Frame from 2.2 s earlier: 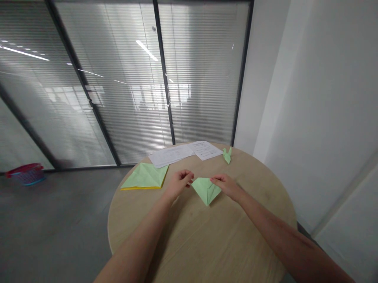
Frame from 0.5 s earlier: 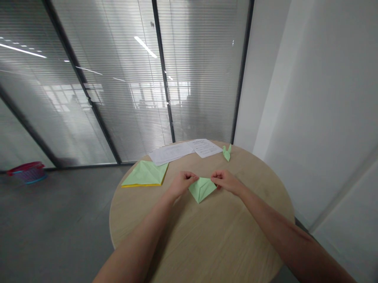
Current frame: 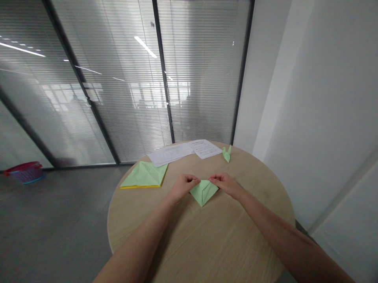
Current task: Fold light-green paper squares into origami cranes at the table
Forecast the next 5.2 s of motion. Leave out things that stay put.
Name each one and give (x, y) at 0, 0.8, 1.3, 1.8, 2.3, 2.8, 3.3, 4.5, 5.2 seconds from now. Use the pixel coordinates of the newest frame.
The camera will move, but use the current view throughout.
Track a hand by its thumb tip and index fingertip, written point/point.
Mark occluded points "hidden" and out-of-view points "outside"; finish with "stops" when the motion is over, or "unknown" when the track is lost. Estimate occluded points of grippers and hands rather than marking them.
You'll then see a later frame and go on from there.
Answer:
partly folded light-green origami paper: (204, 191) (204, 191) (201, 190) (199, 191) (199, 190) (199, 188) (200, 188) (203, 184) (201, 182)
left hand: (200, 181)/(199, 184) (198, 179)/(196, 186) (196, 179)/(194, 185) (194, 179)/(193, 184) (193, 179)/(193, 184) (193, 178)/(194, 183) (195, 178)/(196, 181) (197, 177)/(195, 177) (199, 177)/(198, 173)
right hand: (209, 180)/(209, 182) (209, 180)/(211, 183) (207, 183)/(205, 180) (204, 185)/(203, 181) (204, 185)/(202, 181) (204, 184)/(202, 180) (205, 183)/(202, 179) (209, 173)/(206, 175) (204, 178)/(204, 166)

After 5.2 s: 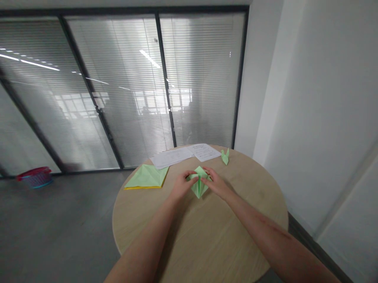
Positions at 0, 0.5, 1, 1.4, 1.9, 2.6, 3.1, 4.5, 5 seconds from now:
left hand: (198, 178)/(197, 174) (195, 179)/(195, 173) (193, 183)/(196, 172) (192, 184)/(196, 172) (188, 180)/(192, 168) (190, 179)/(192, 167) (194, 174)/(196, 173) (193, 175)/(193, 174) (195, 178)/(198, 170)
right hand: (202, 178)/(203, 168) (202, 179)/(203, 170) (203, 179)/(203, 168) (203, 180)/(204, 167) (203, 178)/(203, 167) (206, 176)/(203, 169) (205, 176)/(205, 174) (209, 171)/(203, 173) (204, 175)/(201, 177)

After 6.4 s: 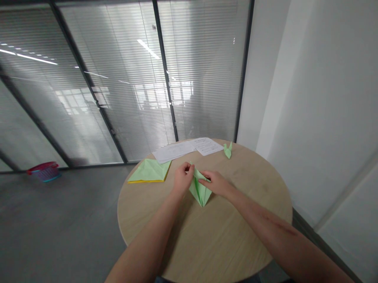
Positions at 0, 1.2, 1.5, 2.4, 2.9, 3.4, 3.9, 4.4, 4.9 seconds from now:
partly folded light-green origami paper: (201, 188) (200, 190) (199, 188) (198, 189) (200, 189) (197, 189) (197, 189) (197, 185) (202, 180)
left hand: (194, 166)/(192, 172) (191, 165)/(191, 170) (191, 163)/(191, 168) (192, 163)/(193, 165) (192, 166)/(194, 164) (191, 163)/(192, 162) (191, 162)/(193, 164) (191, 163)/(194, 166) (201, 173)/(200, 177)
right hand: (200, 181)/(196, 177) (199, 180)/(194, 169) (199, 180)/(194, 170) (200, 179)/(195, 178) (201, 176)/(197, 178) (200, 178)/(197, 182) (200, 179)/(199, 183) (202, 178)/(202, 183) (205, 173)/(205, 177)

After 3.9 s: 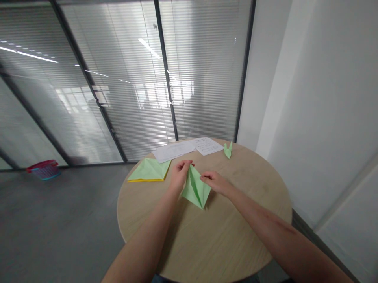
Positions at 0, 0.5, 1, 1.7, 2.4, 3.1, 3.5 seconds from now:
partly folded light-green origami paper: (196, 188) (196, 184) (201, 179) (200, 184) (201, 193) (202, 189) (204, 175)
left hand: (190, 161)/(193, 163) (191, 162)/(194, 166) (200, 172)/(199, 176) (202, 177)/(199, 182) (199, 170)/(199, 174) (193, 165)/(195, 168) (200, 171)/(199, 169)
right hand: (200, 179)/(198, 182) (201, 178)/(202, 182) (204, 172)/(204, 176) (199, 181)/(202, 184) (200, 193)/(201, 192) (201, 189)/(201, 188) (204, 174)/(203, 173)

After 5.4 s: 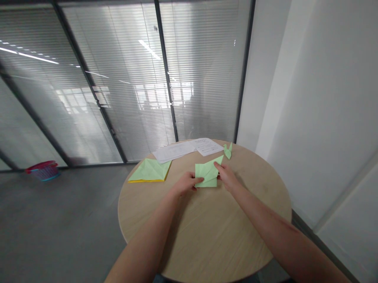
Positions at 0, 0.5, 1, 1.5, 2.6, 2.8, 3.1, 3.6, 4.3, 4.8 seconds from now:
left hand: (205, 180)/(204, 183) (204, 180)/(203, 183) (200, 171)/(202, 174) (200, 174)/(202, 178) (202, 174)/(204, 174) (198, 171)/(200, 169) (201, 175)/(202, 171) (201, 171)/(201, 173) (204, 172)/(204, 172) (204, 173)/(205, 174)
right hand: (215, 163)/(211, 165) (223, 158)/(221, 160) (222, 161)/(219, 158) (209, 177)/(208, 167) (205, 176)/(204, 170) (206, 173)/(206, 171) (207, 172)/(208, 172) (206, 173)/(209, 172) (205, 173)/(210, 171) (206, 171)/(204, 174)

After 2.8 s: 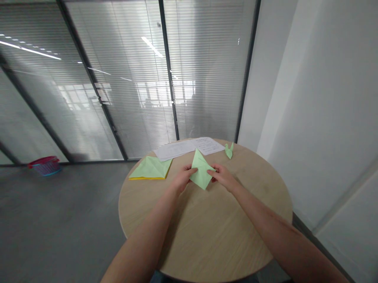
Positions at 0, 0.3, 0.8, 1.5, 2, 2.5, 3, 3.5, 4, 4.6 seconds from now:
partly folded light-green origami paper: (201, 171) (202, 173) (201, 173) (201, 171) (202, 174) (203, 175) (206, 172) (207, 171) (209, 172) (206, 171)
left hand: (199, 170)/(201, 168) (202, 174)/(202, 170) (201, 170)/(202, 172) (205, 171)/(205, 171) (205, 172)/(206, 173) (204, 178)/(205, 173) (198, 165)/(201, 164) (201, 173)/(203, 162) (202, 180)/(207, 176) (204, 171)/(200, 160)

